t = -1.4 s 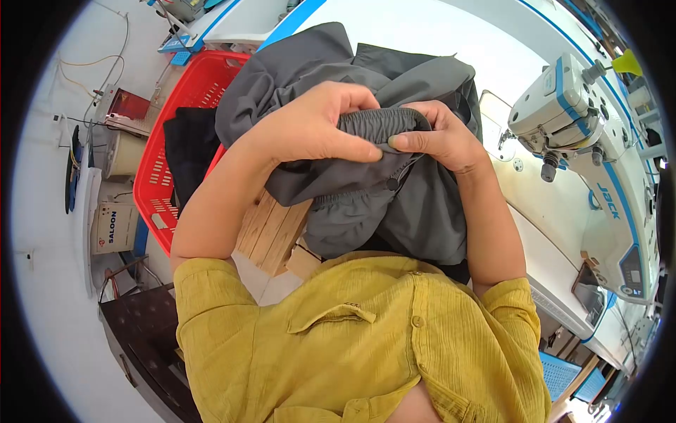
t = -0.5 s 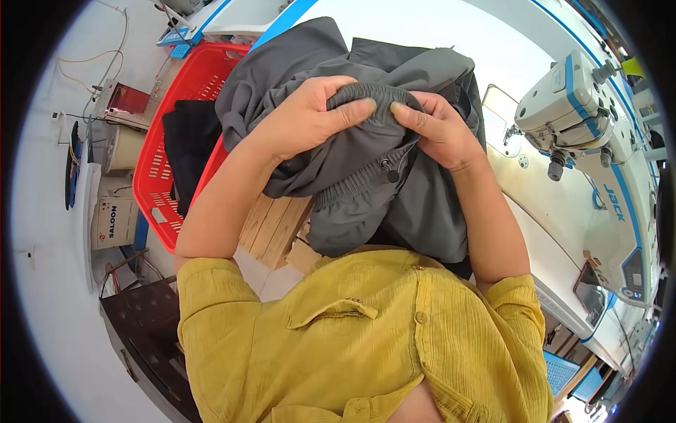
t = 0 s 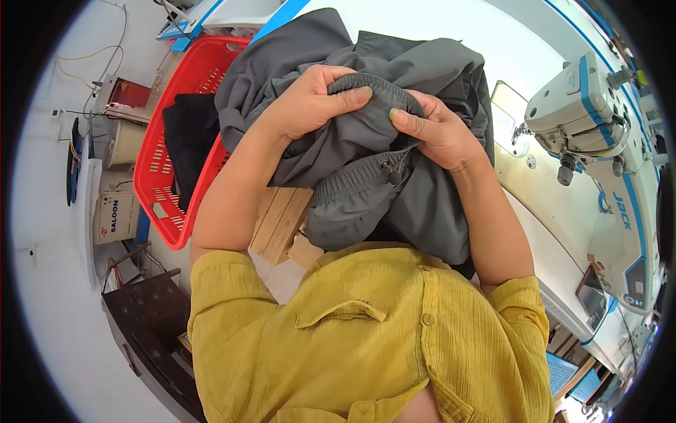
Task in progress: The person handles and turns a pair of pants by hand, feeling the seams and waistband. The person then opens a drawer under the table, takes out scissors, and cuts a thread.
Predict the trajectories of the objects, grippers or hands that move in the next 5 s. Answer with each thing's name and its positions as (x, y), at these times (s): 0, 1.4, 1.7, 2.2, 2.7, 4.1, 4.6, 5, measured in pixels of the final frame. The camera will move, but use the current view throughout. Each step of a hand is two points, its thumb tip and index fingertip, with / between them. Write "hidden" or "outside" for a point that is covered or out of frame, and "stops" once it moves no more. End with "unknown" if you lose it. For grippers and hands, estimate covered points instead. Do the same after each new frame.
gray cargo pants: (382, 148) (377, 140) (377, 140) (376, 138) (378, 128) (348, 109) (356, 115) (360, 115)
left hand: (366, 97)/(368, 99) (358, 74)/(360, 75) (359, 68)/(360, 70) (357, 68)/(359, 70) (333, 79)/(330, 75) (337, 130)/(333, 101) (360, 150)/(356, 115) (358, 147)/(353, 114)
right hand: (392, 117)/(376, 108) (397, 123)/(388, 117) (399, 127)/(389, 118) (398, 133)/(384, 119) (411, 101)/(403, 81) (372, 140)/(373, 132) (378, 127)/(381, 128) (380, 127)/(383, 133)

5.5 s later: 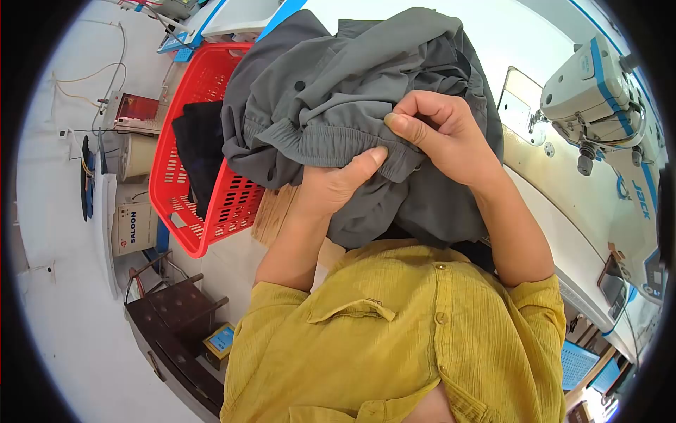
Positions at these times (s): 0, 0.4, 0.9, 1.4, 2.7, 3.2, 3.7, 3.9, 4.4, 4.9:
gray cargo pants: (372, 116) (375, 117) (377, 117) (378, 118) (398, 137) (419, 153) (426, 156) (427, 150) (432, 152) (434, 149)
left hand: (375, 152)/(369, 119) (385, 158)/(374, 108) (386, 154)/(378, 116) (385, 157)/(377, 117) (379, 132)/(381, 123) (377, 134)/(375, 112) (374, 131)/(374, 109) stops
right hand: (392, 123)/(396, 133) (394, 126)/(398, 130) (391, 131)/(395, 135) (394, 119)/(397, 127) (475, 403)/(454, 409) (529, 415)/(532, 394) (575, 398)/(566, 388) (551, 419)/(544, 404) (508, 406)/(503, 388) (500, 420)/(494, 397)

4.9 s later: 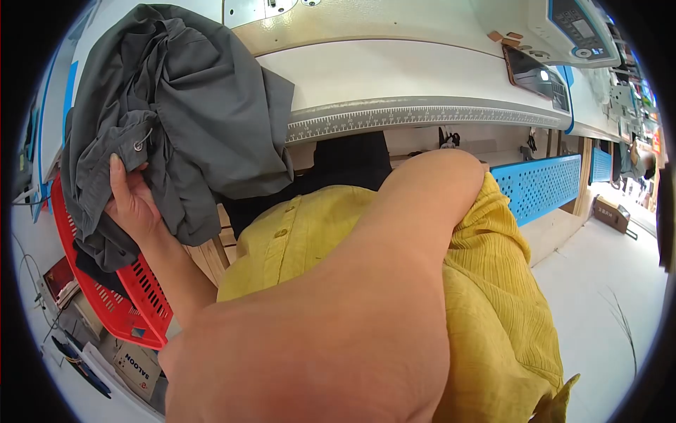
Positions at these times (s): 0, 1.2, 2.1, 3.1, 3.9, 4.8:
gray cargo pants: (180, 116) (180, 120) (137, 96) (130, 31) (137, 60) (137, 60)
black pouch bag: hidden hidden (496, 210) (496, 210) (496, 210) (480, 207)
left hand: (114, 163)/(104, 149) (112, 165)/(107, 148) (109, 150)/(106, 130) (90, 44)/(103, 33) (98, 56)/(106, 39) (99, 45)/(112, 37)
right hand: outside/(292, 408) outside (172, 196)/(149, 174) (172, 93)/(163, 71) (187, 74)/(187, 71) (447, 178)/(453, 182)

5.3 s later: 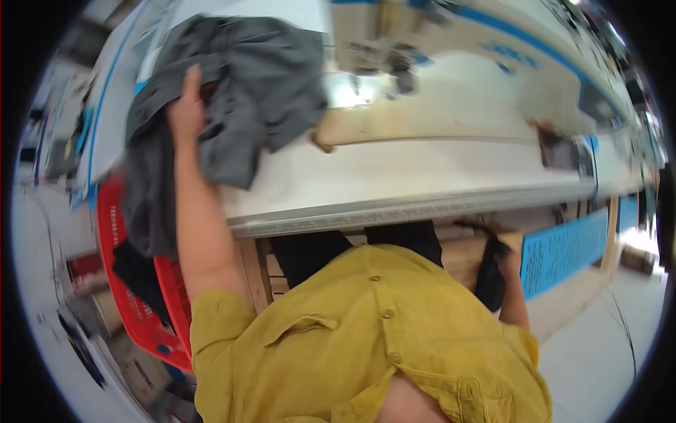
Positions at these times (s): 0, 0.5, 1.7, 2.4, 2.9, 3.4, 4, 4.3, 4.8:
gray cargo pants: (243, 90) (225, 93) (205, 131) (182, 133) (187, 160) (186, 183) (184, 199) (207, 197) (223, 199)
dark purplish-gray garment: (150, 185) (150, 185) (127, 232) (85, 207) stops
black pouch bag: (491, 275) (476, 249) hidden hidden hidden hidden hidden hidden hidden
left hand: (204, 64)/(203, 58) (163, 84)/(189, 69) (152, 177)/(131, 166) (143, 91)/(146, 83) (232, 169)/(221, 164) (227, 213)/(211, 201) (131, 254)/(121, 237) (197, 316)/(197, 298) (145, 210)/(146, 201)
right hand: (495, 254)/(502, 247) (476, 254)/(481, 246) (311, 211)/(301, 205) (311, 192)/(305, 190) (320, 164)/(307, 150) (272, 187)/(272, 178) (278, 171)/(271, 166) (283, 160)/(271, 152) (316, 273)/(312, 273)

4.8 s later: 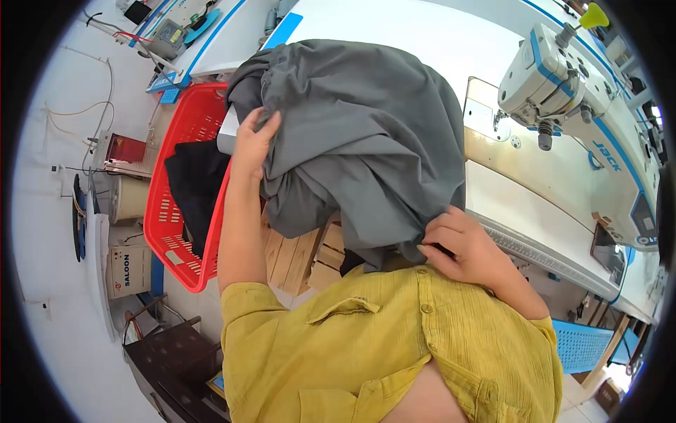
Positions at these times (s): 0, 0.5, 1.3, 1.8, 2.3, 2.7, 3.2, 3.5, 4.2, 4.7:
gray cargo pants: (364, 148) (326, 123) (330, 75) (328, 81) (337, 81) (340, 87) (360, 111) (359, 113) (359, 112) (362, 101)
left hand: (275, 115)/(272, 110) (187, 22)/(203, 18) (292, 165)/(296, 161) (296, 172)/(292, 164) (314, 174)/(299, 152) (333, 182)/(321, 160) (368, 208)/(365, 198) (368, 205)/(364, 199) (367, 205)/(364, 201) (295, 164)/(272, 139)
right hand: (432, 243)/(430, 241) (415, 154)/(423, 156) (423, 77)/(415, 73) (566, 392)/(515, 390) (596, 395)/(542, 410) unknown

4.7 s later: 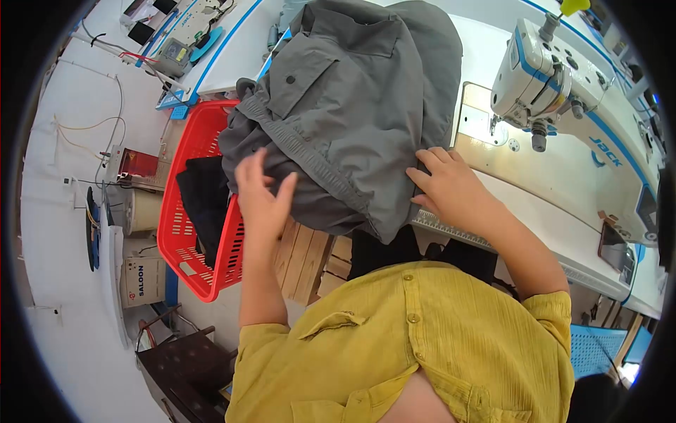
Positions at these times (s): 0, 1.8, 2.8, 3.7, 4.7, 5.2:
gray cargo pants: (359, 116) (359, 116) (358, 113) (359, 111) (329, 86) (325, 104)
dark purplish-gray garment: (296, 190) (296, 190) (296, 190) (278, 178) (241, 95) (238, 147)
left hand: (295, 180)/(273, 156) (284, 168)/(253, 150) (282, 109)/(281, 109) (305, 162)/(270, 141) (260, 113)/(236, 103) (299, 191)/(310, 187)
right hand: (420, 191)/(416, 174) (420, 181)/(413, 168) (421, 176)/(415, 167) (424, 177)/(419, 168) (434, 163)/(430, 157) (424, 167)/(419, 162)

